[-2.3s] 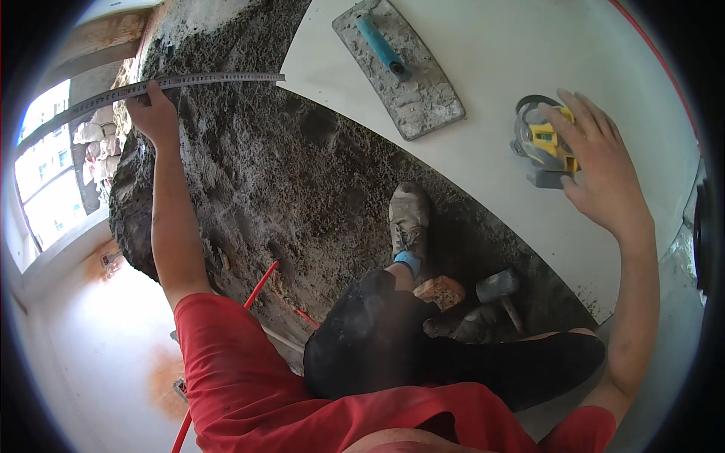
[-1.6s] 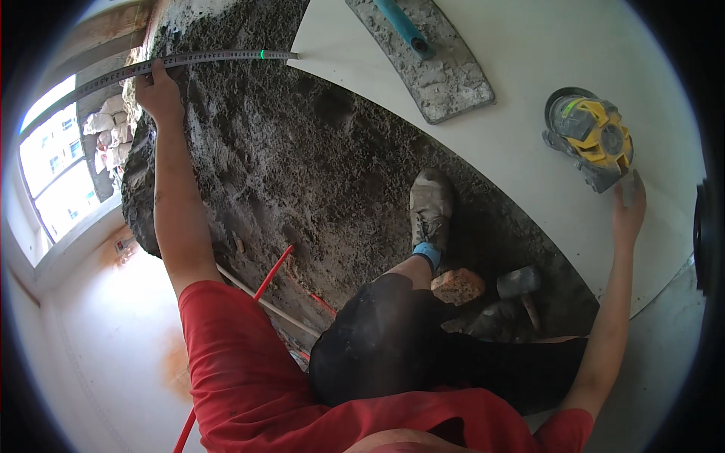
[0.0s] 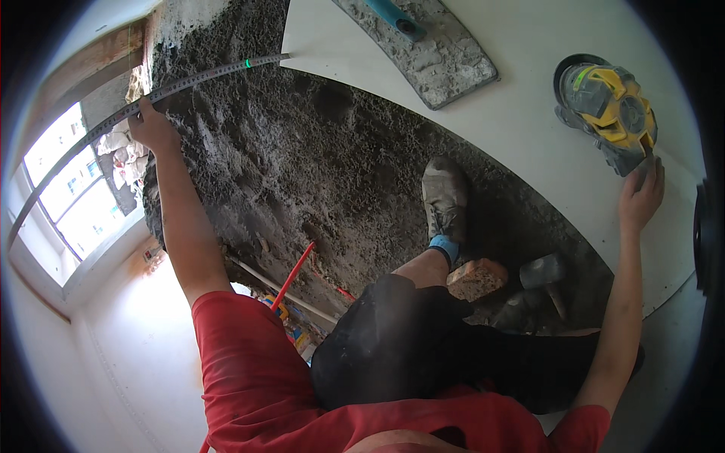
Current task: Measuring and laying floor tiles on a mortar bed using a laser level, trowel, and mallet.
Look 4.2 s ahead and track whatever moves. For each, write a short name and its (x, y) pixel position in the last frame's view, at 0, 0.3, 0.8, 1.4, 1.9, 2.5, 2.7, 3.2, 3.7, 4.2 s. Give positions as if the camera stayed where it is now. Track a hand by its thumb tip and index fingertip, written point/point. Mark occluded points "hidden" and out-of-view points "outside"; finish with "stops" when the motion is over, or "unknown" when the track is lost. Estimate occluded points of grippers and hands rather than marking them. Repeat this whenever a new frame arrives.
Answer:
long steel ruler: (136, 106) (135, 108) (144, 122) (231, 123) (231, 123) (231, 123) (231, 123) (231, 123) (231, 123) (282, 139)
rubber float with teal handle: (417, 34) (417, 34) (417, 34) (417, 18) outside (407, 37) (388, 32) (419, 48) (421, 40) (446, 57)
left hand: (144, 100)/(146, 99) (144, 102)/(145, 101) (149, 119)/(151, 116) (373, 83)/(347, 66) (330, 23)/(298, 21) (305, 24)/(282, 27) (300, 24)/(277, 27) (308, 26)/(283, 29) (339, 53)/(309, 46) (321, 160)/(317, 171)
right hand: (639, 167)/(653, 155) (639, 166)/(653, 155) (638, 180)/(654, 166) (387, 5)/outside outside (383, 39)/(396, 29) (370, 44)/(386, 33) (399, 47)/(416, 41) (393, 38)/(416, 33) (416, 53)/(438, 51)

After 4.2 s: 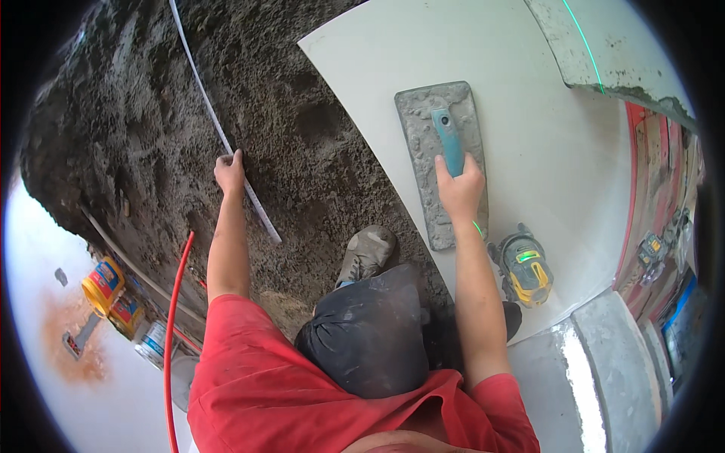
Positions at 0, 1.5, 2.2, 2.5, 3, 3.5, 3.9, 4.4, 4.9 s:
long steel ruler: (211, 111) (97, 25) (99, 22) hidden (100, 18) hidden hidden hidden hidden
rubber float with teal handle: (444, 162) (428, 159) (430, 160) (429, 158) (431, 157) (436, 160) stops
left hand: (236, 152)/(223, 159) outside/(170, 9) outside/(171, 2) outside/(166, 4) outside unknown
right hand: (437, 156)/(450, 164) (430, 157)/(443, 156) (431, 158)/(444, 154) (431, 157)/(444, 158) (427, 157)/(443, 159) (423, 161)/(437, 161) (418, 161)/(434, 160) stops

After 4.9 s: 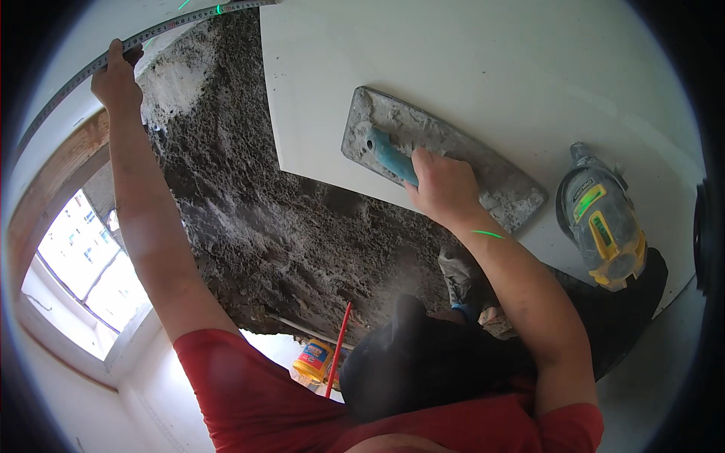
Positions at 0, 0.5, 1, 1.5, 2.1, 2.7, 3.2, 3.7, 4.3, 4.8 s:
long steel ruler: (107, 58) (108, 51) (104, 55) (101, 57) (105, 84) hidden hidden hidden hidden hidden
rubber float with teal handle: (442, 159) (442, 157) (438, 156) (428, 120) (431, 121) (464, 126) stops
yellow and grey tile vibrator: (603, 221) (603, 221) (603, 221) (603, 221) (603, 221) (603, 221) (609, 206) (599, 219) stops
left hand: (119, 42)/(128, 45) (120, 38)/(128, 41) (116, 44)/(126, 46) (116, 43)/(124, 48) (114, 71)/(127, 74) unknown
right hand: (411, 184)/(421, 167) (412, 184)/(423, 167) (406, 180)/(416, 162) (388, 144)/(403, 128) (390, 141)/(404, 126) (639, 285)/(674, 228) (602, 273)/(631, 228) unknown

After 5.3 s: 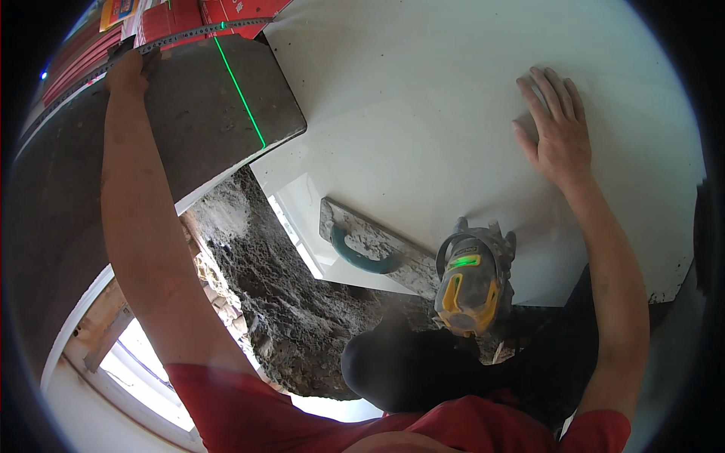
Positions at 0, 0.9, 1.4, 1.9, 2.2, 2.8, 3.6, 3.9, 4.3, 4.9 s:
long steel ruler: (122, 58) (129, 68) hidden hidden hidden hidden hidden hidden (73, 93) (339, 268)

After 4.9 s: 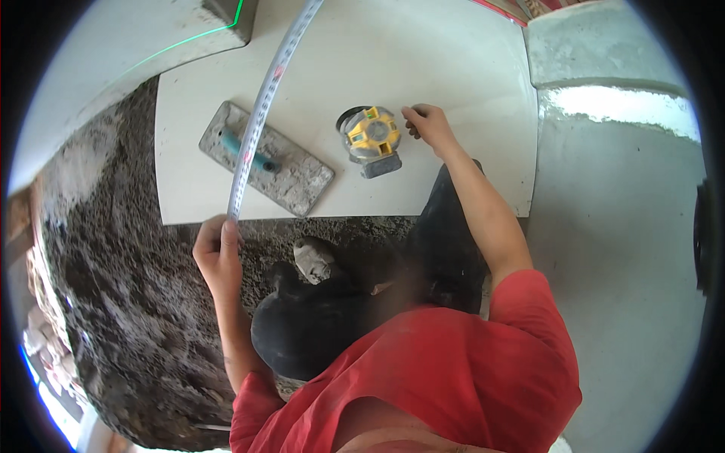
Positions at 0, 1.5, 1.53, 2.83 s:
long steel ruler: (263, 104) (334, 63) (335, 63) (285, 169)
yellow and grey tile vibrator: (372, 139) (437, 138) (440, 138) (459, 144)
left hand: (228, 222)/(235, 222) (306, 171)/(295, 168) (308, 169)/(298, 165) (352, 283)/(352, 286)
right hand: (408, 111)/(408, 122) (441, 145)/(443, 116) (445, 147)/(447, 118) (440, 272)/(444, 262)

